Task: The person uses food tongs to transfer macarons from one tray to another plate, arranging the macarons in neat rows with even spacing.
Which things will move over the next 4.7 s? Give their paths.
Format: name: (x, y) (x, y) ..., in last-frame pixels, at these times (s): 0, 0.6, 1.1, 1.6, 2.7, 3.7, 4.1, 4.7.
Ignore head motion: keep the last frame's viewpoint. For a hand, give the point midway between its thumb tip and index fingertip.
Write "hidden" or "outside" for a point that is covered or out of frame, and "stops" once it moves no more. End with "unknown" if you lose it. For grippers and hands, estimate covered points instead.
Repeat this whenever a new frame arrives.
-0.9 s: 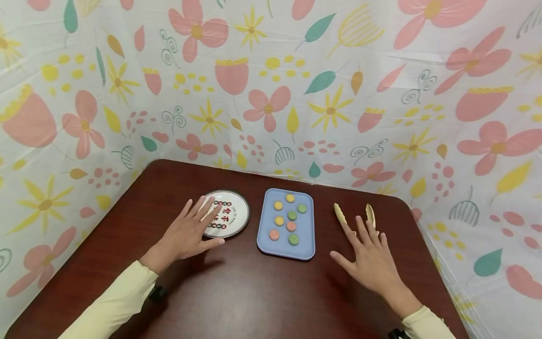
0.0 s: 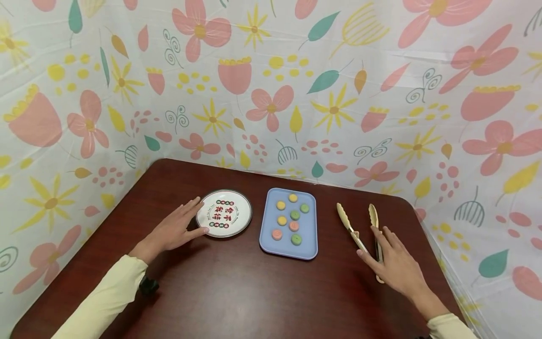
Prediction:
yellow food tongs: (364, 238) (364, 238) (365, 239) (365, 239) (368, 236) (364, 225) (357, 230) (343, 243)
right hand: (375, 238) (383, 238) (381, 240) (378, 241) (379, 244) (381, 241) (373, 240) (361, 249)

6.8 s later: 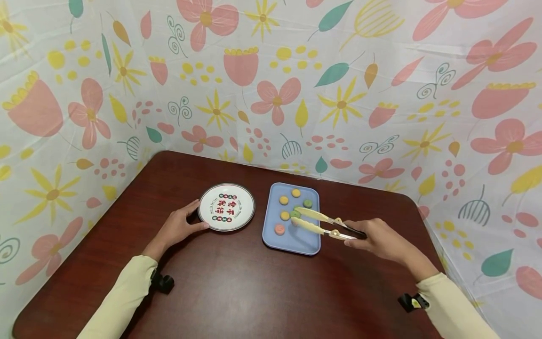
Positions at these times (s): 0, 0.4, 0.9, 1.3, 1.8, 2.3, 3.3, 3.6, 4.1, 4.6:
yellow food tongs: (333, 227) (315, 211) (291, 198) (271, 193) (256, 195) (250, 196) (278, 191) (299, 195) (327, 214) (335, 228)
green macaron: (296, 215) (279, 201) (257, 191) (238, 187) (224, 189) (221, 193) stops
right hand: (351, 234) (332, 217) (309, 205) (289, 198) (273, 199) (266, 204) (294, 195) (316, 201) (344, 221) (353, 235)

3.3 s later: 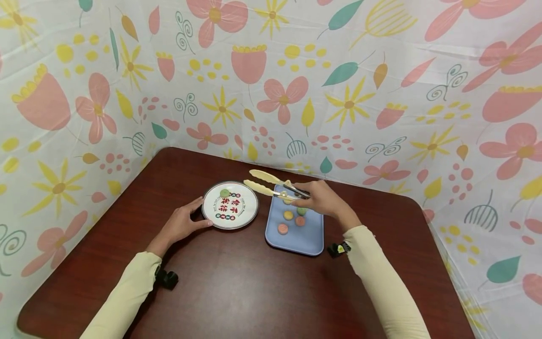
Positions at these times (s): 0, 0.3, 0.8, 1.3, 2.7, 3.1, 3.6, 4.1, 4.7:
yellow food tongs: (283, 190) (304, 195) (332, 215) (339, 229) (335, 233) (330, 217) (302, 200) (276, 194) (265, 196)
pink macaron: (301, 220) (301, 220) (301, 220) (301, 220) (301, 219) (296, 204) (266, 192) (245, 188) (237, 191)
right hand: (299, 195) (321, 201) (349, 222) (357, 237) (353, 238) (346, 224) (321, 207) (294, 200) (282, 200)

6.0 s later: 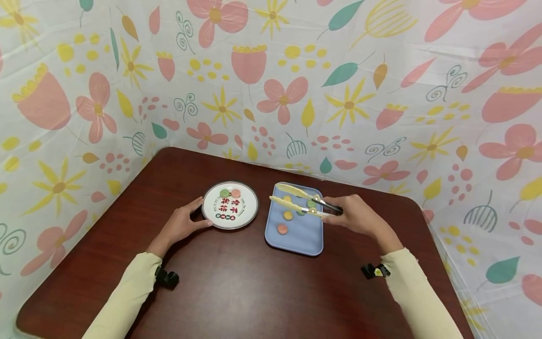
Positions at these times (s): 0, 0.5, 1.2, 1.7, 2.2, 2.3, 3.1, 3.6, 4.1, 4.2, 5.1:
yellow food tongs: (311, 204) (320, 231) (317, 242) (317, 242) (315, 222) (310, 217) (267, 200) (256, 201) (254, 201) (254, 201) (305, 198)
pink macaron: (282, 229) (282, 229) (282, 229) (283, 229) (278, 211) (273, 207) (234, 197) (226, 198) (224, 200) stops
right hand: (329, 210) (338, 238) (335, 248) (336, 249) (332, 229) (328, 223) (285, 205) (273, 205) (272, 207) (273, 206) (321, 203)

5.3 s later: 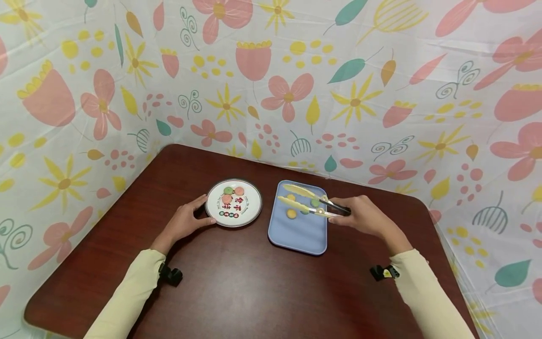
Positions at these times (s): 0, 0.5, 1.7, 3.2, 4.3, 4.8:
yellow food tongs: (319, 204) (326, 220) (325, 227) (316, 204) (275, 201) (270, 202)
yellow macaron: (291, 214) (291, 214) (292, 213) (280, 192) (244, 193) (240, 196)
right hand: (336, 211) (344, 227) (342, 234) (334, 212) (293, 206) (287, 207)

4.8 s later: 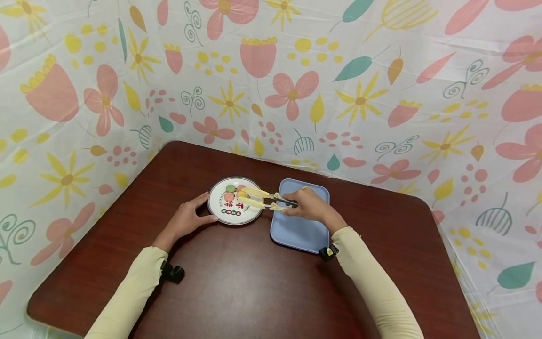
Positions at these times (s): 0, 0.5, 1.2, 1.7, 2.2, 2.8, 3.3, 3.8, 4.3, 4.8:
yellow food tongs: (273, 201) (276, 201) (321, 200) (342, 214) (342, 220) (342, 221) (343, 219) (336, 204) (311, 197) (292, 199)
green macaron: (307, 207) (307, 207) (307, 207) (307, 207) (307, 207) (307, 207) (310, 203) (300, 189) (275, 186) (259, 190)
right hand: (290, 206) (295, 206) (338, 206) (359, 223) (359, 229) (357, 230) (358, 229) (353, 212) (329, 204) (311, 204)

